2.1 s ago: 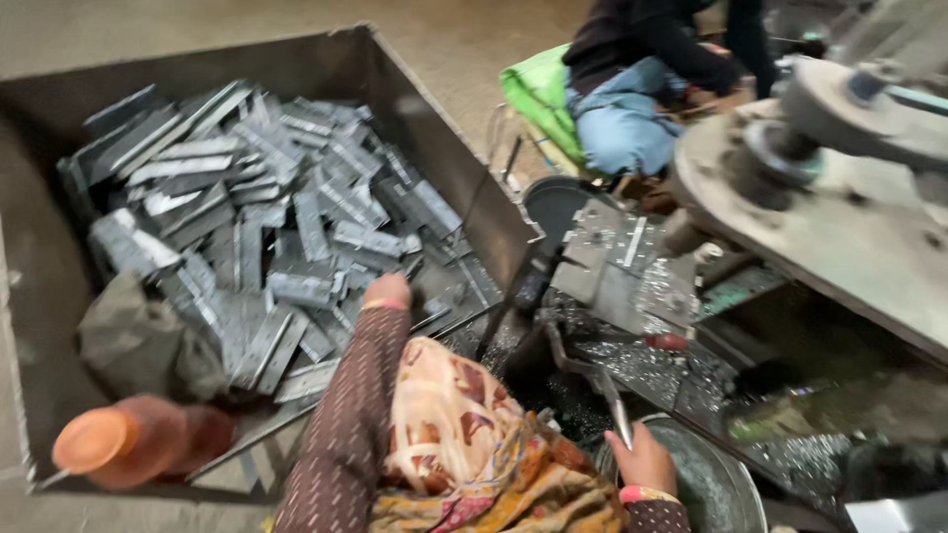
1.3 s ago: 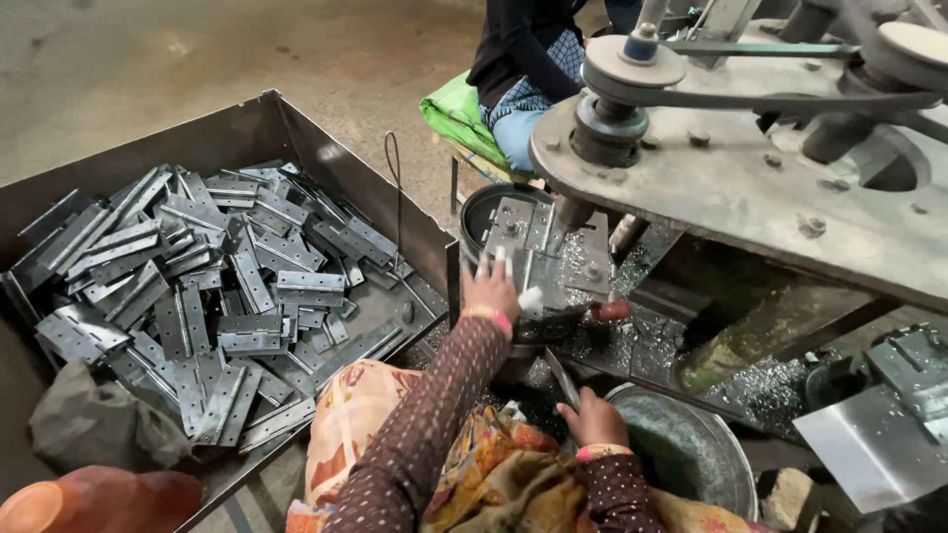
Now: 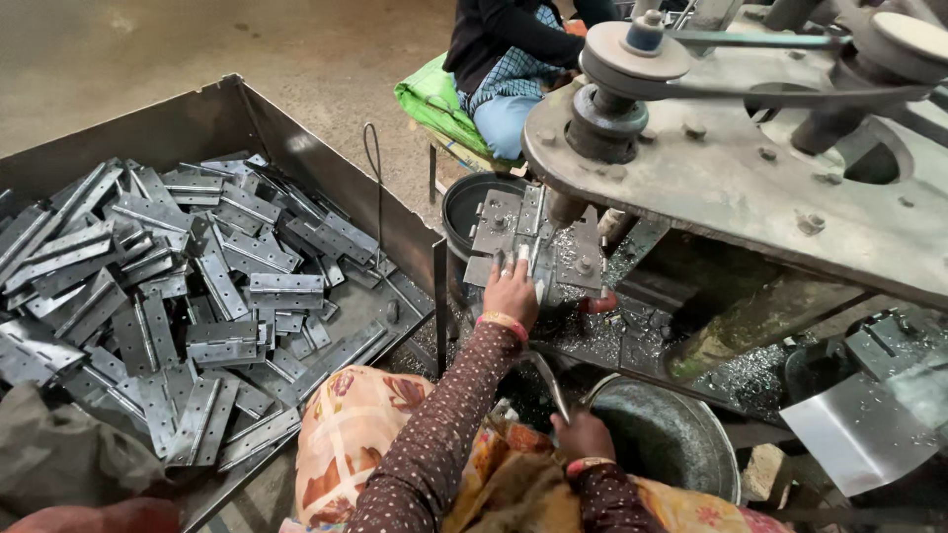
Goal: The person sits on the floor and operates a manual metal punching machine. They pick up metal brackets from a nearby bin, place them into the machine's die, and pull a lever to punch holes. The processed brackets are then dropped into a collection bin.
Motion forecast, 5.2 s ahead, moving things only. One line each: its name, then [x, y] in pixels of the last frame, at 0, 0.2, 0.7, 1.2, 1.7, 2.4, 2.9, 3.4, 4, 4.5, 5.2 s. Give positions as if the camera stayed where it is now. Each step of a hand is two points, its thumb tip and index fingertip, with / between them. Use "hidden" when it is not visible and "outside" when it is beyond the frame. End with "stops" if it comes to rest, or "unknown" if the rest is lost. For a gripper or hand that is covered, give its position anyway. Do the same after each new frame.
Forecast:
bent metal lever handle: [552, 388] [553, 380] [558, 376] [555, 370] [557, 362] [555, 390] [552, 364] [553, 369] [553, 366] [550, 384] [557, 360]
steel hinge bracket: [532, 262] [533, 261] [535, 250] [534, 239] [534, 238] [536, 223] [522, 272] [517, 256] [528, 272] [530, 274] [533, 250]
left hand: [529, 289]/[524, 291] [529, 299]/[525, 299] [533, 278]/[528, 275] [533, 283]/[526, 283] [538, 280]/[531, 278] [530, 262]/[526, 266] [525, 325]/[522, 313] [534, 276]/[531, 261] [522, 298]/[517, 297] [519, 303]/[516, 300] [535, 285]/[527, 283]
right hand: [554, 412]/[568, 419] [553, 409]/[570, 419] [561, 407]/[584, 412] [560, 400]/[576, 409] [558, 392]/[582, 397] [556, 415]/[572, 422] [567, 353]/[592, 349] [576, 357]/[601, 353] [568, 363]/[588, 364] [550, 421]/[571, 410] [559, 392]/[582, 394]

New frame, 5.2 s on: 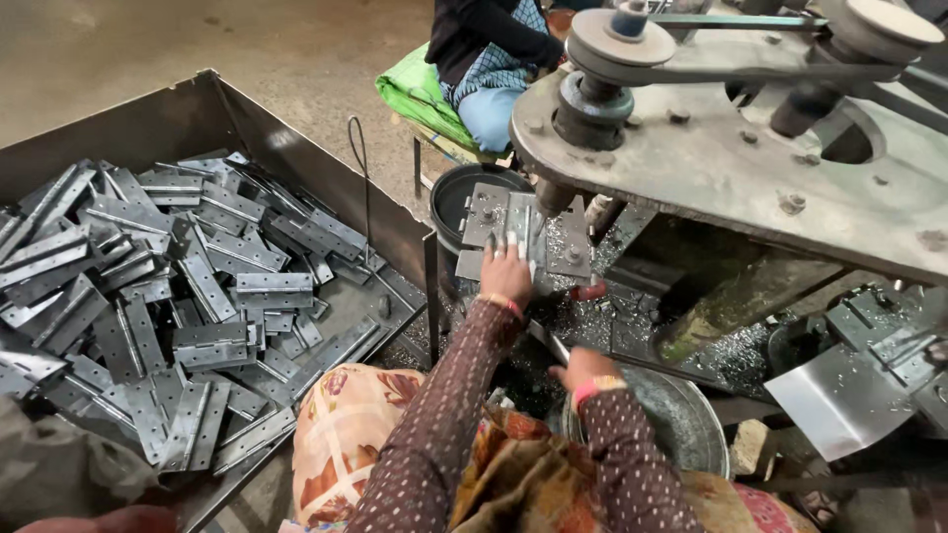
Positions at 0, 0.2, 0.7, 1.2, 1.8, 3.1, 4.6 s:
bent metal lever handle: [551, 343] [548, 374] [545, 362] [558, 356] [562, 345] [554, 356] [562, 346]
steel hinge bracket: [524, 235] [524, 222] [523, 214] [533, 206] stops
left hand: [528, 270]/[519, 269] [527, 263]/[520, 261] [520, 260]/[512, 263] [515, 254]/[514, 248] [308, 275]/[316, 260] [487, 246]/[495, 225] [509, 293]/[518, 276]
right hand: [554, 374]/[576, 376] [547, 397]/[569, 402] [549, 386]/[568, 397] [560, 385]/[578, 391] [578, 380]/[602, 385] [554, 385]/[578, 385] [564, 376]/[585, 372]

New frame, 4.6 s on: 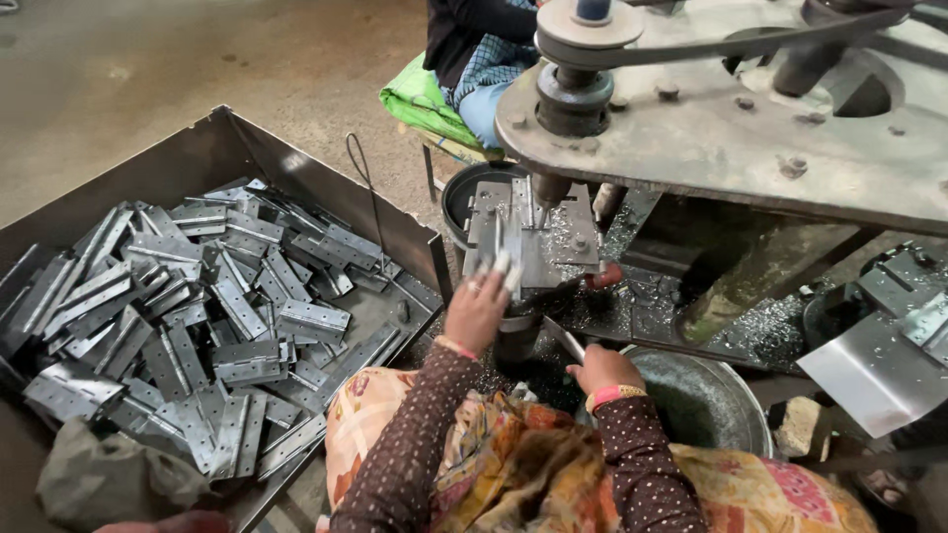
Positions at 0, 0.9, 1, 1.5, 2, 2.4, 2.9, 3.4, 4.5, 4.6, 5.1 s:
bent metal lever handle: [566, 341] [561, 335] [562, 335] [560, 347] [559, 334] [562, 352] [558, 365] [561, 355] [564, 332] stops
steel hinge bracket: [501, 249] [526, 253] [526, 252] [520, 249] [520, 241] [521, 220] [520, 221] [521, 212] [513, 237] [506, 258] [527, 260]
left hand: [504, 293]/[510, 276] [524, 279]/[519, 275] [524, 279]/[520, 278] [514, 279]/[509, 279] [526, 272]/[517, 275] [520, 259]/[517, 259] [524, 262]/[520, 254] [519, 249]/[517, 250] [526, 262]/[519, 254] [525, 269]/[518, 253] [542, 288]/[518, 281]
right hand: [570, 370]/[592, 364] [563, 364]/[585, 356] [564, 363]/[586, 356] [565, 379]/[586, 374] [562, 365]/[584, 357] [567, 382]/[588, 388] [562, 390]/[582, 395] [563, 384]/[583, 393] [584, 310]/[608, 305] stops

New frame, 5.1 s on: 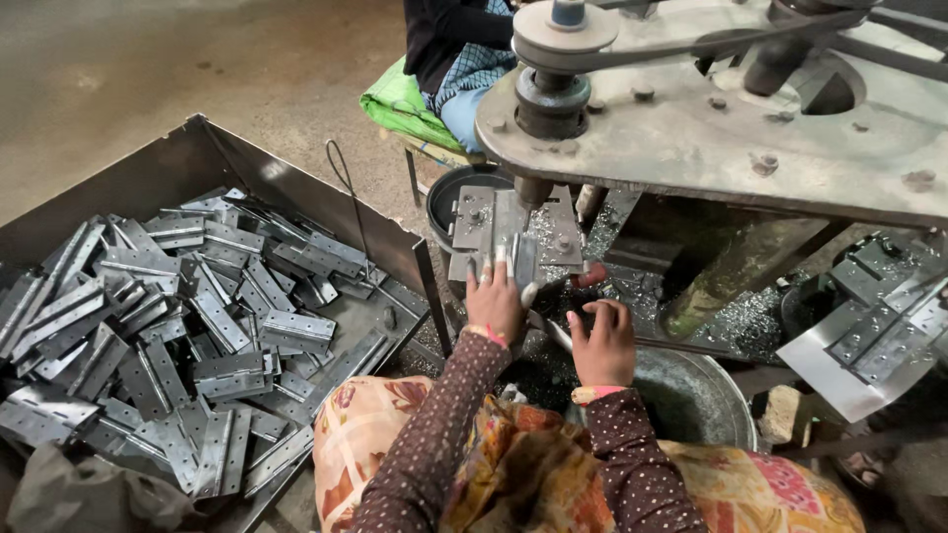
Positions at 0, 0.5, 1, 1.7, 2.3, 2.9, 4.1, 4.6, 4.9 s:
bent metal lever handle: [555, 332] [547, 363] [547, 360] [549, 339] [549, 356] [561, 377] [570, 360] [572, 361] [563, 370]
steel hinge bracket: [514, 262] [509, 250] [502, 233] [505, 214] stops
steel hinge bracket: hidden hidden hidden hidden hidden hidden hidden [322, 336] [377, 286]
left hand: [530, 290]/[506, 283] [505, 282]/[500, 276] [507, 266]/[501, 270] [512, 265]/[510, 268] [509, 276]/[506, 274] [516, 265]/[510, 263] [315, 346]/[335, 319] [300, 353]/[324, 319] [365, 282]/[354, 244]
right hand: [570, 314]/[590, 309] [552, 391]/[575, 392] [553, 387]/[571, 387] [554, 374]/[572, 370] [553, 391]/[574, 392] [562, 399]/[578, 404] [579, 392]/[604, 391] [580, 393]/[606, 393] [565, 392]/[589, 392]

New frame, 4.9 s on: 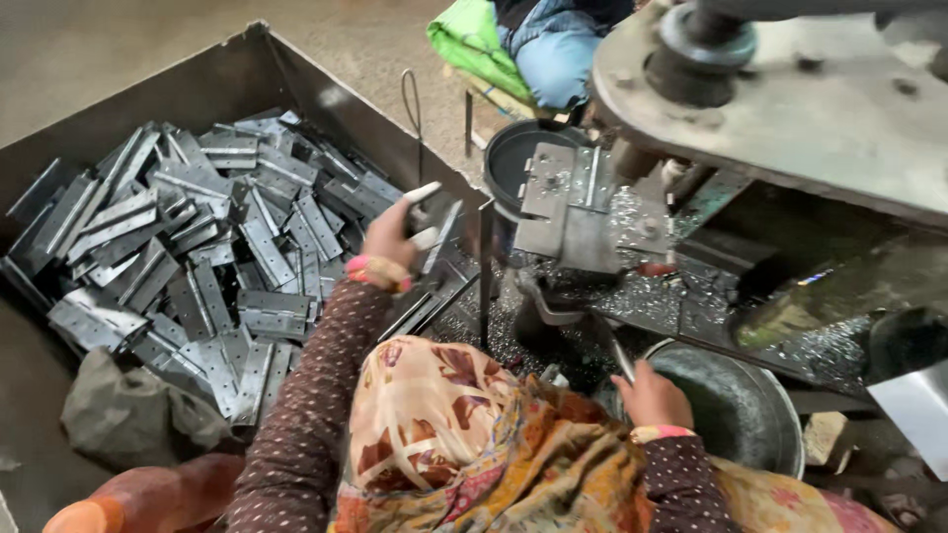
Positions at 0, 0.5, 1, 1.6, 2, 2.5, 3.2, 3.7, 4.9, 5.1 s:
bent metal lever handle: [616, 352] [610, 338] [608, 347] [606, 351] [607, 331] [610, 330] [624, 318] [626, 324] [609, 326] [599, 340]
steel hinge bracket: [440, 237] [591, 255] [594, 223] [585, 206] [586, 200] [590, 186] [595, 241] [593, 217] [588, 219] [581, 199]
left hand: [428, 231]/[422, 189] [608, 295]/[577, 248] [585, 256]/[575, 251] [582, 243]/[570, 241] [583, 239]/[577, 235] [580, 234]/[576, 234] [592, 286]/[595, 264] [600, 233]/[598, 215] [574, 248]/[570, 244] [574, 238]/[567, 237]
right hand: [614, 375]/[640, 379] [614, 371]/[634, 367] [611, 374]/[631, 385] [608, 378]/[626, 385] [608, 361]/[630, 363] [612, 364]/[631, 366] [644, 299]/[669, 299] [654, 303]/[674, 305] [618, 369]/[633, 349] [602, 370]/[620, 372]

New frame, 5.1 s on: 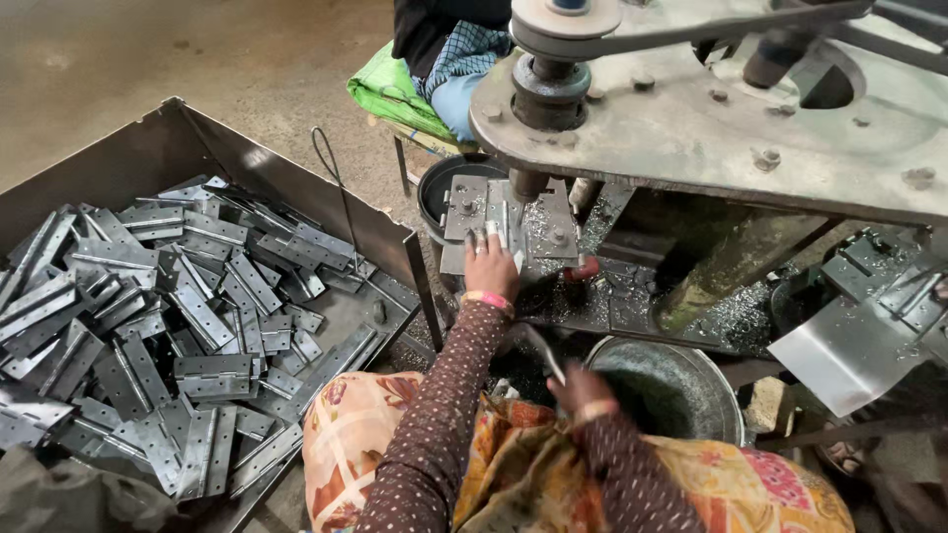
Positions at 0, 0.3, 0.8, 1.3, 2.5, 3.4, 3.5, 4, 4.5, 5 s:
bent metal lever handle: [547, 355] [547, 354] [551, 346] [546, 365] [576, 340] [561, 357] [565, 357] [557, 348] stops
steel hinge bracket: [505, 227] [511, 233] [514, 204] [499, 213] [522, 208] [522, 208] [522, 208] [521, 206] [515, 198] [518, 184]
steel hinge bracket: hidden hidden hidden hidden [277, 331] [510, 268] [510, 261] [523, 256] [517, 252] [517, 232]
left hand: [507, 263]/[502, 263] [510, 271]/[506, 269] [513, 266]/[511, 262] [496, 253]/[495, 251] [265, 342]/[280, 328] [510, 295]/[499, 269] [522, 280]/[493, 273] [529, 285]/[522, 282] [518, 286]/[510, 277] [522, 266]/[511, 264]
right hand: [553, 384]/[570, 383] [551, 382]/[571, 376] [555, 377]/[572, 379] [549, 389]/[564, 388] [590, 375]/[608, 364] [564, 385]/[584, 378] [564, 386]/[586, 379] [561, 378]/[585, 371] [562, 373]/[581, 375] [564, 370]/[584, 369]

